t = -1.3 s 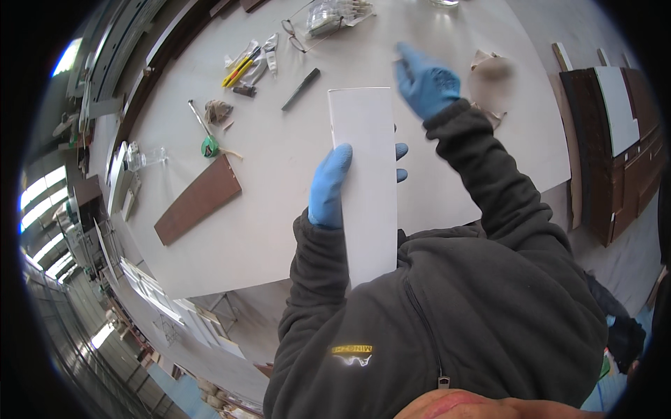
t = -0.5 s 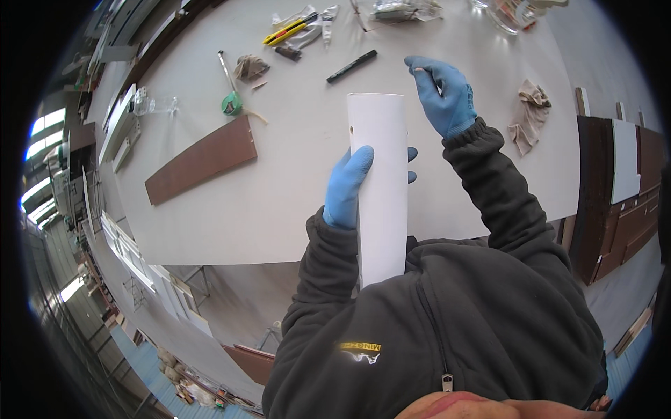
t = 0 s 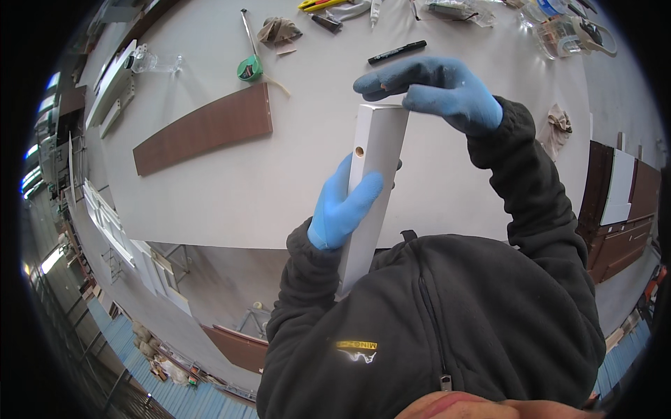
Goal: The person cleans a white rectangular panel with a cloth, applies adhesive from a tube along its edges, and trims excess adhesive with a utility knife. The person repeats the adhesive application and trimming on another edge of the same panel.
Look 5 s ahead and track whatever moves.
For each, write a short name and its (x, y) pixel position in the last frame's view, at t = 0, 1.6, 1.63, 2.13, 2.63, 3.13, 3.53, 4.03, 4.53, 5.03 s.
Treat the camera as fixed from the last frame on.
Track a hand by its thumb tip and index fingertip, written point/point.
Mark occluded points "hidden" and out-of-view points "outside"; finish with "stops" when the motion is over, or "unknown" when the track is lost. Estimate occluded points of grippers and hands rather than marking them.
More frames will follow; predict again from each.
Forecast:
white rectangular panel: (371, 189) (403, 169) (403, 170) (404, 170) (396, 173) (339, 170) (304, 170) (288, 167) (321, 180) (315, 174)
beige cloth with trailing strip: (279, 30) (279, 30) (279, 30) (279, 30) (279, 30) (279, 30) (275, 32) (260, 67) (276, 113) (287, 100)
left hand: (376, 175)/(383, 154) (407, 186)/(404, 146) (407, 186)/(405, 147) (406, 189)/(407, 158) (400, 180)/(403, 158) (320, 147)/(352, 127) (282, 149)/(311, 128) (270, 155)/(290, 135) (315, 169)/(315, 151) (311, 173)/(312, 151)
right hand: (407, 99)/(379, 86) (425, 115)/(414, 102) (424, 115)/(415, 102) (430, 104)/(418, 105) (445, 85)/(425, 72) (360, 74)/(349, 69) (291, 54)/(293, 45) (299, 88)/(299, 84) (293, 133)/(281, 118) (302, 130)/(280, 112)

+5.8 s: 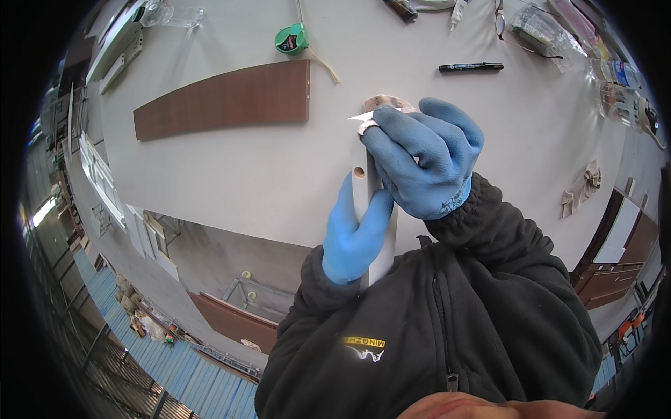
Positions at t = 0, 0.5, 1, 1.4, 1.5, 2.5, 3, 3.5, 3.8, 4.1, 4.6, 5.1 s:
white rectangular panel: (374, 199) (372, 195) (371, 201) (367, 194) (367, 192) (391, 205) (433, 251) (470, 287) (478, 286) (488, 281) (498, 294) (497, 290)
beige cloth with trailing strip: (382, 108) (404, 112) (391, 104) (388, 79) stops
yellow utility knife: hidden hidden outside outside outside (498, 102) (515, 318) (541, 357) (528, 353) (547, 384) (545, 410) (543, 402)
left hand: (381, 197)/(372, 164) (380, 195)/(373, 169) (364, 189)/(382, 157) (348, 171)/(376, 143) (342, 166)/(376, 140) (377, 178)/(405, 149) (433, 229)/(453, 197) (484, 271)/(495, 236) (495, 263)/(507, 240) (505, 269)/(512, 239) (525, 283)/(525, 238) (524, 277)/(522, 234)
right hand: (378, 138)/(363, 131) (445, 98)/(437, 79) (390, 39)/(376, 21) (402, 22)/(415, 26) (409, 18)/(420, 21) (510, 94)/(510, 69) (499, 290)/(512, 303) (524, 337)/(535, 349) (517, 335)/(527, 338) (537, 375)/(537, 372) (549, 387)/(529, 412) (542, 397)/(531, 389)

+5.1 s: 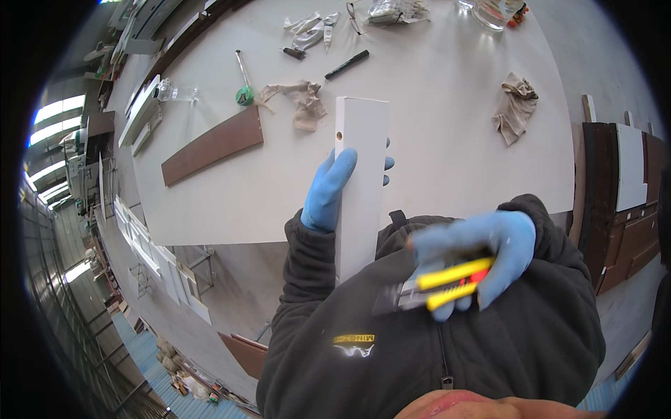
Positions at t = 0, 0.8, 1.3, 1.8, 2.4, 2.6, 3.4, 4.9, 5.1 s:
white rectangular panel: (361, 184) (370, 197) (375, 196) (375, 195) (377, 208) (375, 205) (380, 230) (388, 233) (379, 230)
yellow utility knife: (446, 286) (435, 180) (438, 175) (437, 174) (488, 104) (460, 132) (442, 163) (465, 90) (453, 106)
left hand: (347, 149)/(375, 137) (378, 225)/(367, 180) (386, 224)/(369, 174) (385, 223)/(366, 174) (381, 231)/(370, 196) (378, 226)/(376, 203) (371, 214)/(407, 219) (377, 225)/(411, 228) (367, 216)/(410, 219)
right hand: (492, 312)/(405, 262) (434, 198)/(419, 178) (433, 196)/(421, 172) (435, 191)/(421, 171) (483, 109)/(484, 81) (462, 145)/(461, 124) (449, 174)/(435, 149) (471, 99)/(458, 76) (458, 117)/(446, 93)

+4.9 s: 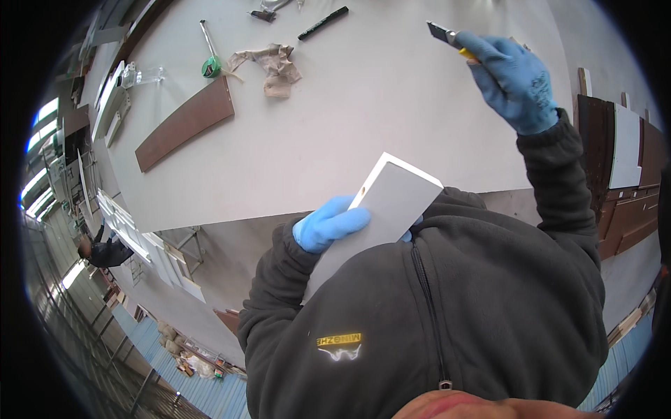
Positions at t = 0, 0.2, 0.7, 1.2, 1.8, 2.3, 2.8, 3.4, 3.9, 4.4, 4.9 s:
white rectangular panel: (375, 218) (365, 214) (365, 208) (369, 208) (362, 179) (356, 176) (355, 177) (350, 175) (351, 176) (364, 195) (364, 195)
yellow utility knife: (469, 53) (454, 71) (421, 142) (415, 158) (417, 158) (416, 157) (439, 107) (403, 158) (413, 146) (408, 158) (408, 155)
left hand: (363, 211)/(401, 209) (351, 201)/(399, 198) (350, 196)/(395, 198) (360, 201)/(393, 195) (370, 200)/(356, 150) (366, 201)/(335, 148) (363, 206)/(338, 160) (361, 198)/(331, 146) (362, 200)/(346, 159) (355, 200)/(379, 188) (355, 201)/(376, 184)
right hand: (473, 63)/(459, 37) (456, 83)/(444, 55) (426, 152)/(412, 130) (417, 170)/(401, 147) (417, 170)/(402, 147) (415, 173)/(402, 152) (441, 117)/(431, 96) (408, 164)/(394, 151) (415, 155)/(405, 135) (403, 176)/(395, 147) (404, 168)/(396, 148)

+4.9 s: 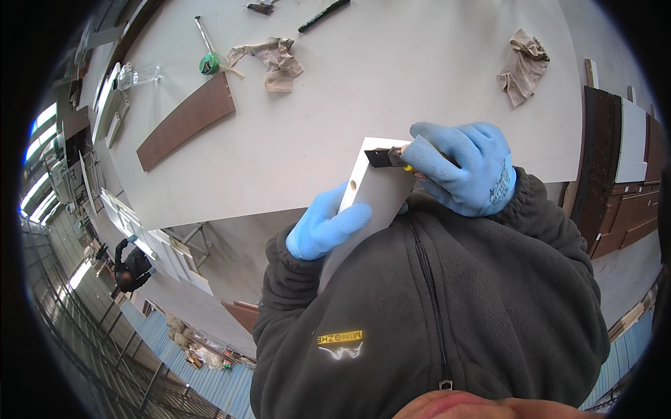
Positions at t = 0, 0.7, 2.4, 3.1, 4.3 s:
white rectangular panel: (372, 197) (371, 194) (269, 126) (258, 119) (274, 131)
yellow utility knife: (417, 158) (458, 108) hidden (297, 19) (250, 12)
left hand: (362, 205)/(384, 184) (361, 199)/(389, 189) (244, 112)/(290, 94) (231, 105)/(276, 85) (250, 110)/(293, 101)
right hand: (413, 170)/(405, 152) (450, 115)/(450, 78) outside outside (264, 86)/(242, 64)

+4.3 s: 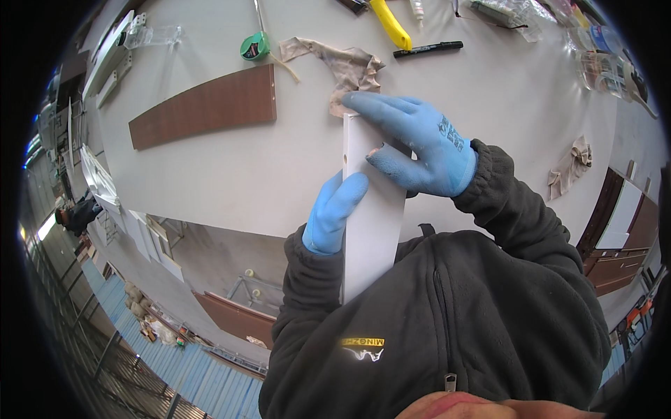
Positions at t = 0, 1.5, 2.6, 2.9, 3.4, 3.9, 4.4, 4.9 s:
white rectangular panel: (373, 204) (383, 197) (386, 197) (389, 198) (343, 212) (352, 216) (387, 219) (385, 213)
left hand: (357, 174)/(390, 162) (387, 186)/(393, 175) (386, 189)/(404, 178) (390, 192)/(402, 176) (318, 209)/(352, 157) (331, 220)/(359, 162) (386, 219)/(396, 202) (377, 206)/(400, 182)
right hand: (380, 145)/(355, 95) (397, 134)/(390, 116) (402, 139)/(397, 117) (402, 129)/(400, 114) (407, 169)/(399, 170) (396, 154)/(380, 131) (376, 158)/(364, 126) (423, 17)/(429, 14)

